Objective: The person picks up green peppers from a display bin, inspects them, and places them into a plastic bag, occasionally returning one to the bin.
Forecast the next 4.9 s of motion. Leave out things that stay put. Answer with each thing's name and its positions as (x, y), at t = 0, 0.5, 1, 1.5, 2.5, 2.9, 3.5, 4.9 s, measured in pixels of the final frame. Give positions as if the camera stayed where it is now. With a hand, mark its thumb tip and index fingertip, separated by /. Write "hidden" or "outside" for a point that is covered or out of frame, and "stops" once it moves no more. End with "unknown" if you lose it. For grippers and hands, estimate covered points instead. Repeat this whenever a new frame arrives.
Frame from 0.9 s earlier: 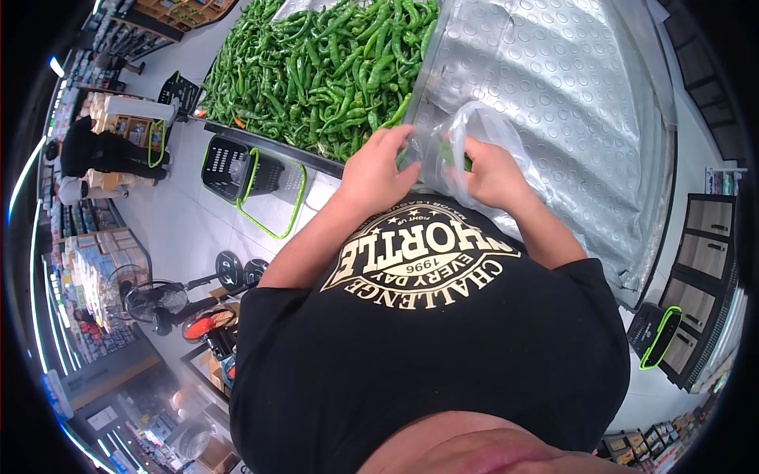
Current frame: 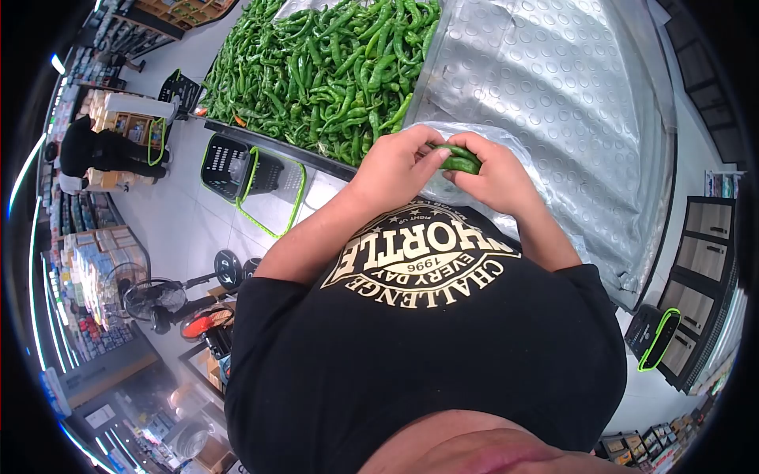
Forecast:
slender green pepper: (459, 152) (450, 143) (453, 146) (437, 118) (454, 142) (447, 132) (440, 128) (433, 127)
thick curved green pepper: (460, 165) (457, 158) (444, 163) (471, 156) (504, 130) stops
left hand: (445, 159)/(440, 143) (431, 147)/(430, 139) (432, 147)/(431, 137) (399, 119)/(400, 112) (425, 152)/(424, 138) (415, 135)/(427, 135) (407, 131)/(424, 126) (401, 134)/(400, 123)
right hand: (451, 175)/(449, 149) (451, 167)/(442, 143) (449, 161)/(438, 147) (469, 139)/(448, 126) (484, 125)/(475, 129) (478, 135)/(469, 125) (476, 133)/(471, 127) (478, 133)/(476, 135)

